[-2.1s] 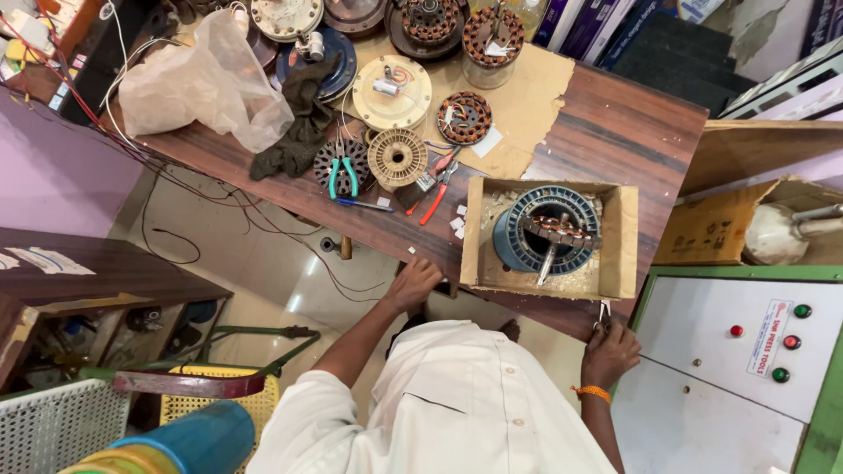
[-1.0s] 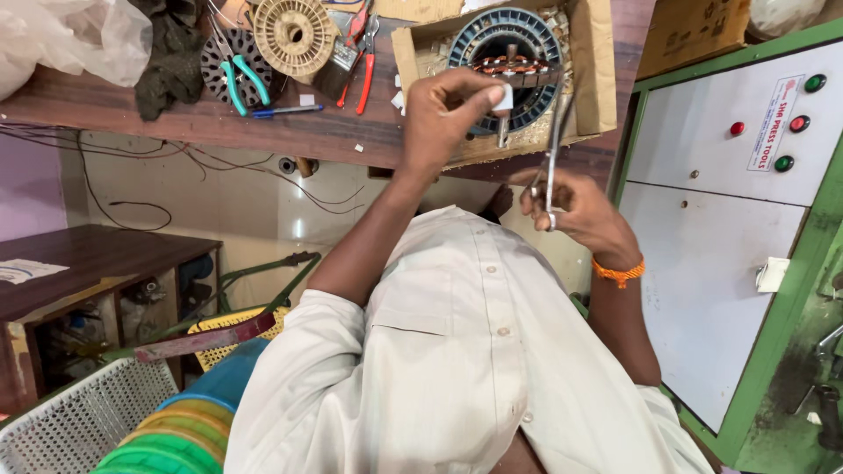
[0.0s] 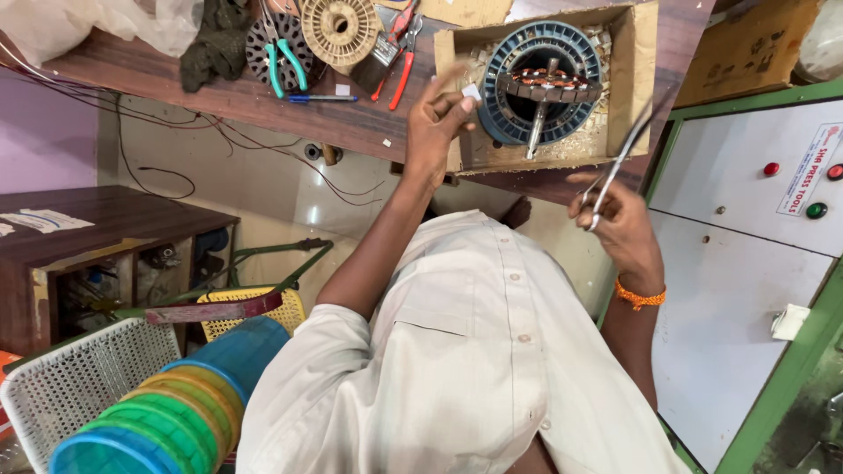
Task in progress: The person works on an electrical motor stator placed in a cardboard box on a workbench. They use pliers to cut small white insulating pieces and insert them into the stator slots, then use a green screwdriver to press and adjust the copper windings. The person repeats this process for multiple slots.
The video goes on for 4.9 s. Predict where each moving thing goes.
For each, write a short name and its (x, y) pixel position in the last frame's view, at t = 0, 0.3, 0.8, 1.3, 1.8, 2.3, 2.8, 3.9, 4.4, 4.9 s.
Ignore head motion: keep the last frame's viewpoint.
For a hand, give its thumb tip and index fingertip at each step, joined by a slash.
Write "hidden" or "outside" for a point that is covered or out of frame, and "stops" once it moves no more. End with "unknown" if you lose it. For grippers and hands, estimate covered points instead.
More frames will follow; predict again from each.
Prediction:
metal scissors: (620, 161) (551, 155) (542, 161) (546, 153) (570, 142) (546, 156) (542, 153) (655, 97) (668, 110) (668, 110)
small white insulating paper piece: (472, 93) (517, 99) (534, 107) (543, 100) (530, 84) (539, 106) (536, 106) (462, 155) (527, 163) (521, 158)
left hand: (472, 97)/(459, 66) (508, 100)/(514, 88) (529, 102)/(532, 96) (537, 90)/(540, 86) (523, 88)/(520, 68) (529, 100)/(531, 98) (527, 102)/(529, 99) (456, 165)/(455, 151) (519, 168)/(515, 163) (516, 160)/(518, 155)
right hand: (570, 217)/(571, 181) (531, 223)/(524, 189) (522, 232)/(513, 194) (532, 226)/(523, 204) (537, 212)/(534, 170) (532, 238)/(518, 193) (528, 234)/(520, 194) (650, 101)/(645, 85) (541, 180)/(539, 156) (532, 163)/(537, 156)

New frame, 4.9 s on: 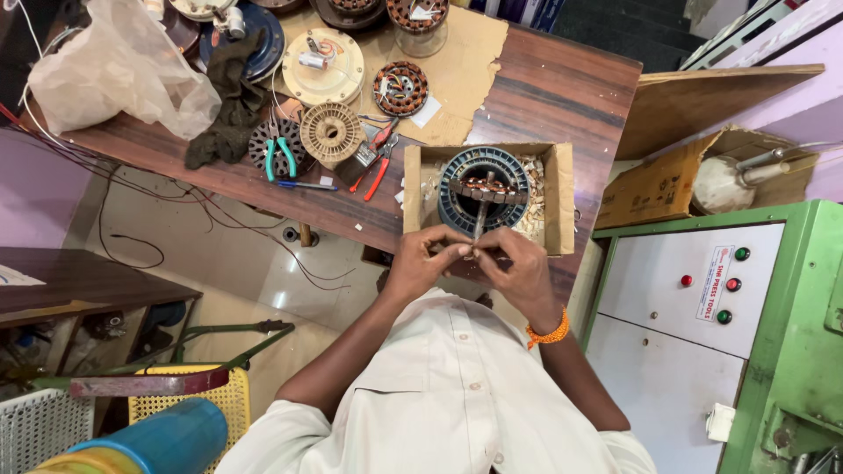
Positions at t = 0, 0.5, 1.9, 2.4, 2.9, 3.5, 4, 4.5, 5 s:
small white insulating paper piece: (473, 249) (460, 236) (464, 247) (469, 246) (468, 241) (466, 256) (523, 269) (525, 267) (526, 274)
left hand: (466, 248)/(467, 244) (458, 234)/(457, 236) (455, 249)/(457, 244) (462, 244)/(465, 245) (461, 241)/(456, 239) (458, 270)/(468, 247) (354, 362)/(469, 406) (345, 341)/(462, 372) (278, 353)/(367, 376)
right hand: (477, 250)/(480, 244) (469, 236)/(471, 229) (467, 246)/(472, 244) (470, 251)/(474, 246) (475, 238)/(471, 236) (475, 254)/(477, 253) (525, 268)/(532, 270) (527, 266)/(535, 269) (532, 276)/(535, 279)

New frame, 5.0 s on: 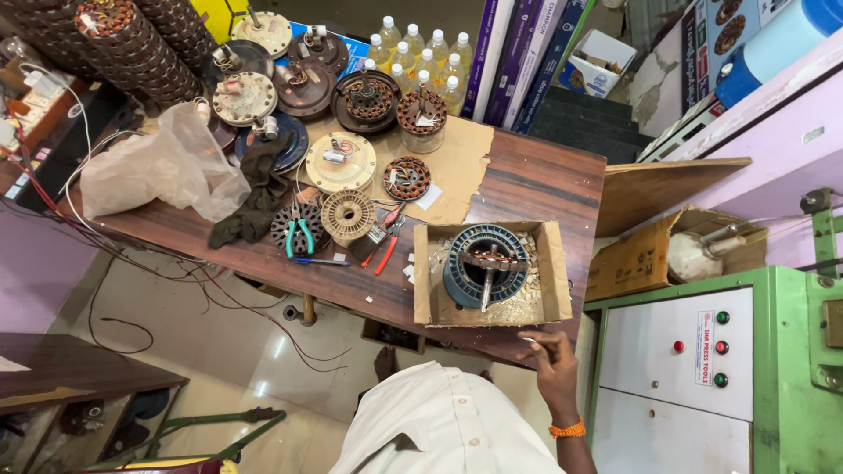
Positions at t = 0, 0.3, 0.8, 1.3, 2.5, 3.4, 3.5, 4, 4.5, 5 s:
small white insulating paper piece: (529, 341) (548, 345) (565, 371) (536, 399) (700, 393) (614, 313) (597, 319) (628, 359) (617, 369) (541, 352)
left hand: (394, 355)/(486, 343) (340, 342)/(402, 325) (253, 297)/(283, 275) (356, 313)/(358, 308) outside (481, 280)/(494, 234) (476, 275)/(496, 231) (489, 270)/(486, 224) (485, 269)/(509, 247) (517, 364)/(532, 317)
right hand: (535, 342)/(538, 346) (555, 349)/(557, 350) (569, 374)/(573, 373) (540, 403)/(542, 404) (706, 397)/(694, 390) (616, 319)/(613, 313) (602, 326)/(598, 319) (631, 363)/(628, 357) (616, 374)/(616, 367) (545, 356)/(547, 351)

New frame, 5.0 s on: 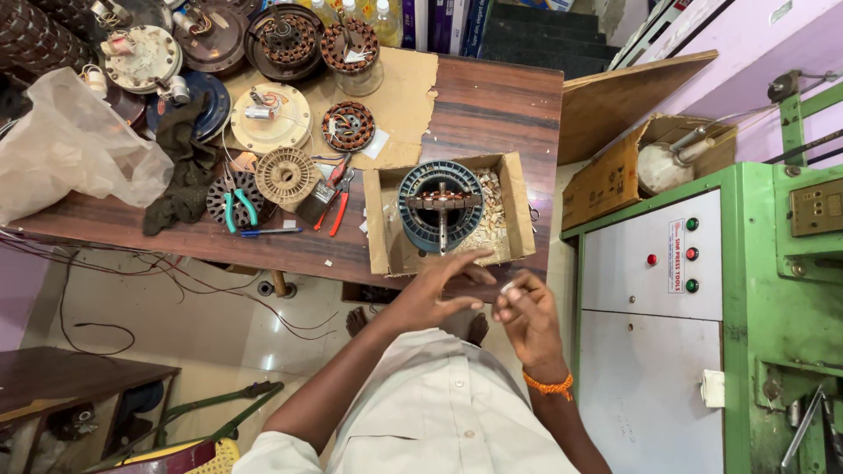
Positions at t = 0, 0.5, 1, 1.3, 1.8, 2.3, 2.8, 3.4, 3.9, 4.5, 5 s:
small white insulating paper piece: (507, 288) (470, 305) (539, 269) (538, 246) (459, 199) (450, 199) (443, 189) (446, 193) (545, 187) hidden hidden
copper-wound stator with shaft: (443, 201) (443, 201) (443, 201) (448, 201) (441, 188) (436, 192) (438, 188) (444, 183) (432, 191) (429, 191) (432, 212)
left hand: (479, 305)/(490, 255) (467, 307)/(466, 297) (445, 254)/(451, 202) (449, 223)/(460, 184) (446, 198)/(433, 147) (438, 201)/(441, 167) (443, 197)/(447, 171) (443, 203)/(444, 186) (420, 204)/(424, 183) (417, 209)/(420, 185) (423, 226)/(432, 201)
right hand: (511, 292)/(513, 287) (479, 303)/(478, 303) (547, 280)/(552, 275) (550, 248)/(553, 249) (468, 201)/(470, 198) (453, 206)/(456, 203) (454, 201)/(458, 199) (454, 221)/(457, 216) (534, 188)/(537, 187) (514, 195)/(514, 188) (509, 189)/(512, 182)

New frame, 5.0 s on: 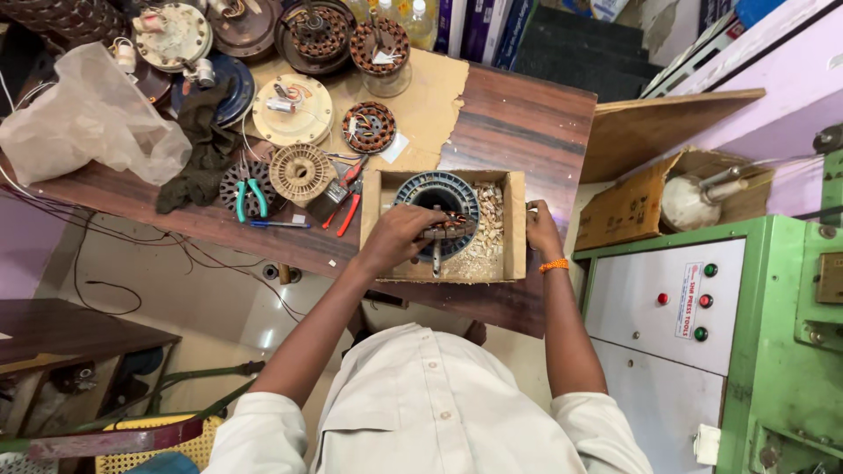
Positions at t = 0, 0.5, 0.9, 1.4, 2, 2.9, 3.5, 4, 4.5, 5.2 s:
small white insulating paper piece: hidden (536, 204) (536, 204) (536, 204) (536, 204) (536, 204) (536, 204) (536, 204) (536, 204) (554, 214)
green screwdriver: (532, 211) (585, 237) (611, 235) (545, 259) (476, 268) (472, 254) (479, 262) (478, 256) (556, 249) (515, 275)
left hand: (431, 240)/(443, 216) (438, 243)/(455, 212) (437, 244)/(439, 217) (441, 238)/(443, 216) (443, 238)/(448, 219) (445, 240)/(454, 217) (444, 242)/(451, 220) (443, 239)/(449, 216) (440, 247)/(446, 216) (422, 246)/(422, 209)
right hand: (525, 208)/(529, 201) (594, 230)/(602, 221) (619, 235)/(622, 229) (545, 253)/(567, 249) (465, 258)/(478, 254) (460, 248)/(465, 238) (464, 254)/(470, 245) (461, 252)/(467, 241) (537, 245)/(540, 241) (554, 208)/(556, 211)

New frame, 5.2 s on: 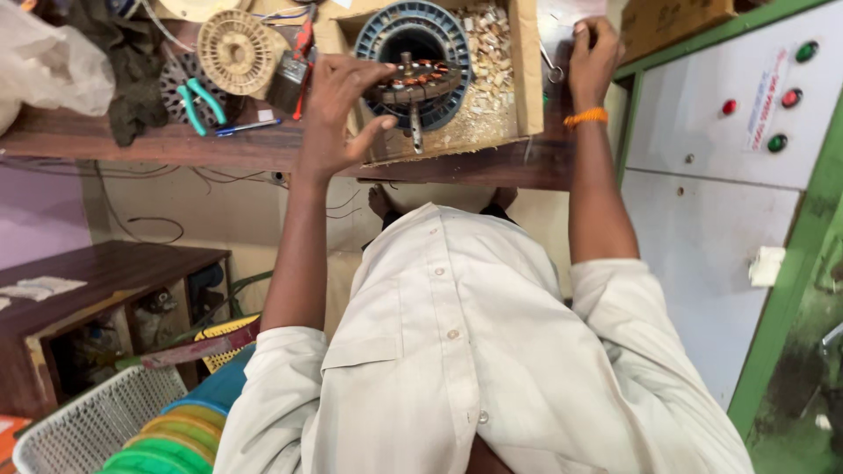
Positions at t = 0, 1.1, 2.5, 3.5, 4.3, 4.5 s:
small white insulating paper piece: (580, 25) (443, 69) (458, 58) (448, 62) (462, 56) (456, 58)
copper-wound stator with shaft: (414, 88) (423, 50) (434, 56) (435, 58) (452, 54) (459, 56)
left hand: (400, 119)/(388, 68) (429, 63)/(425, 22) (441, 64)/(444, 30) (445, 69)/(449, 47) (470, 65)/(464, 34) (469, 68)/(466, 39)
right hand: (578, 16)/(581, 20) (445, 71)/(448, 65) (467, 56)/(460, 53) (455, 65)/(457, 59) (470, 66)/(460, 61) (465, 68)/(452, 60)

